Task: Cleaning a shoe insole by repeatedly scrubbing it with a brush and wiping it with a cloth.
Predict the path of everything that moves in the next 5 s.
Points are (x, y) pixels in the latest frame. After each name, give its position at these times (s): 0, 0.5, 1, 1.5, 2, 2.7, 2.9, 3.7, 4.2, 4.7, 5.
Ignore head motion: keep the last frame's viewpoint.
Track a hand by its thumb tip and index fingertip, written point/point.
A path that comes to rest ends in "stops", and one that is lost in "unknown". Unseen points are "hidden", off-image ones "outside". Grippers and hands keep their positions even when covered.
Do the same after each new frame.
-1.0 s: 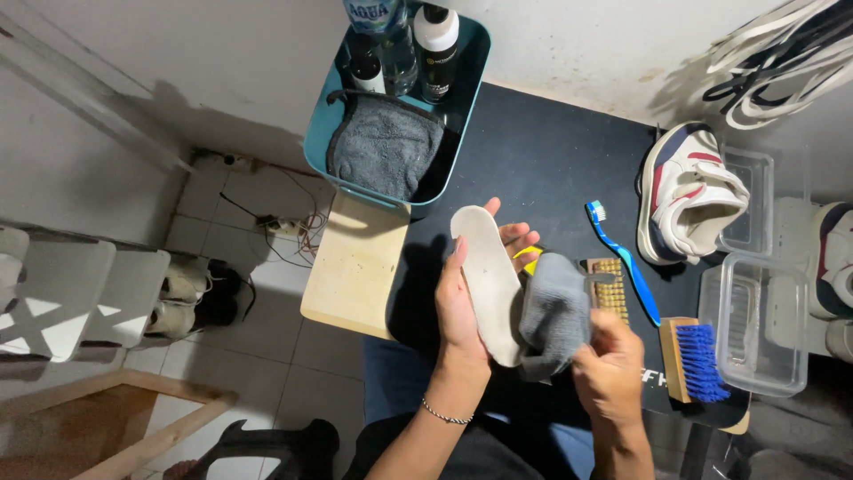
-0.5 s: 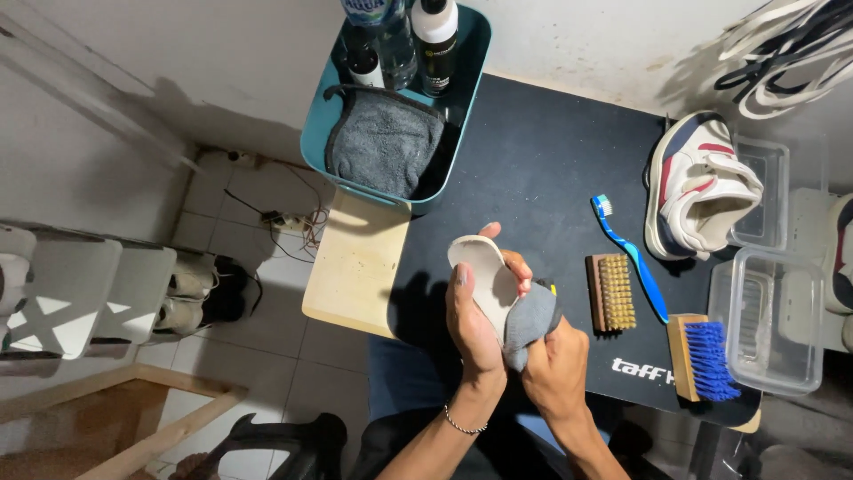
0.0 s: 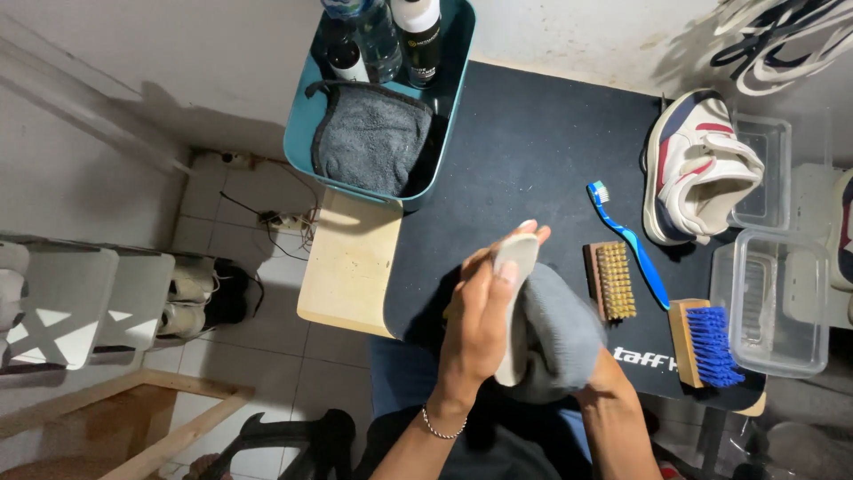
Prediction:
white shoe insole: (514, 304) (618, 302) (581, 260) (552, 263) (561, 299) (575, 261) (572, 259) (505, 342) (528, 263) (512, 299) (509, 329)
grey and yellow microfiber cloth: (560, 333) (625, 322) (542, 328) (562, 304) (538, 328) (547, 308) (548, 310) (643, 283) (531, 324) (532, 327) (542, 317)
left hand: (507, 266)/(533, 226) (558, 379)/(549, 332) (473, 275)/(535, 275) (554, 312)/(535, 277) (428, 256)/(487, 218) (520, 315)/(501, 322) (524, 321)/(506, 344) (454, 402)/(408, 416) (501, 324)/(480, 344) (499, 361)/(460, 385) (488, 385)/(449, 408)
right hand: (510, 321)/(512, 308) (540, 322)/(543, 313) (562, 297)/(569, 278) (560, 287)/(551, 303) (552, 306)/(548, 311) (531, 317)/(541, 279) (533, 299)/(545, 262) (681, 246)/(702, 229) (514, 332)/(499, 285) (519, 266)/(502, 267) (548, 225)/(513, 240)

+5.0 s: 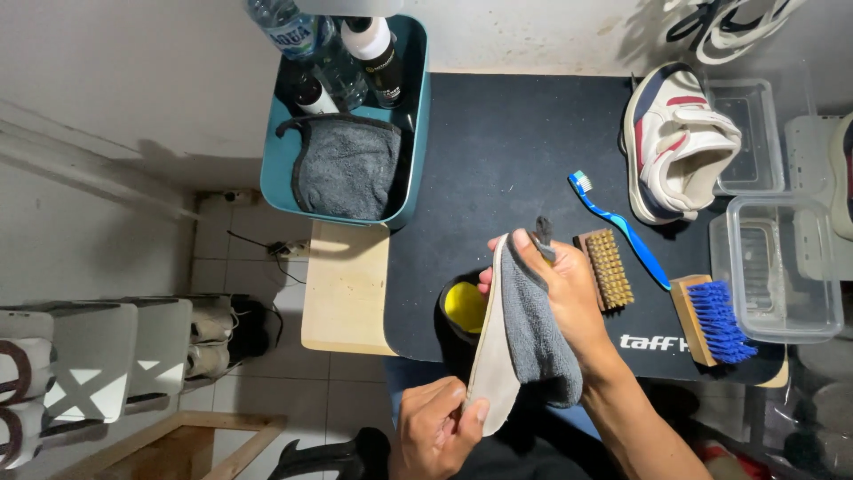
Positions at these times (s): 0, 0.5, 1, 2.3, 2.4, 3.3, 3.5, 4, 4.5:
white shoe insole: (494, 340) (449, 320) (452, 311) (404, 378) (428, 367) (485, 298) (500, 294) (499, 357) (427, 271)
grey and yellow microfiber cloth: (526, 323) (551, 303) (537, 308) (572, 309) (576, 315) (505, 326) (510, 299) (606, 172) (472, 156)
left hand: (482, 399)/(447, 426) (429, 384)/(430, 392) (440, 371)/(438, 380) (367, 335)/(371, 312) (414, 323)/(393, 283) (487, 357)/(469, 381) (499, 382)/(480, 397) (482, 421)/(462, 440) (461, 333)/(476, 347)
right hand: (516, 231)/(488, 250) (582, 206)/(562, 223) (522, 246)/(527, 239) (650, 270)/(620, 248) (648, 295)/(626, 288) (509, 288)/(519, 300) (515, 272)/(522, 269) (579, 170)/(576, 155) (488, 289)/(459, 264)

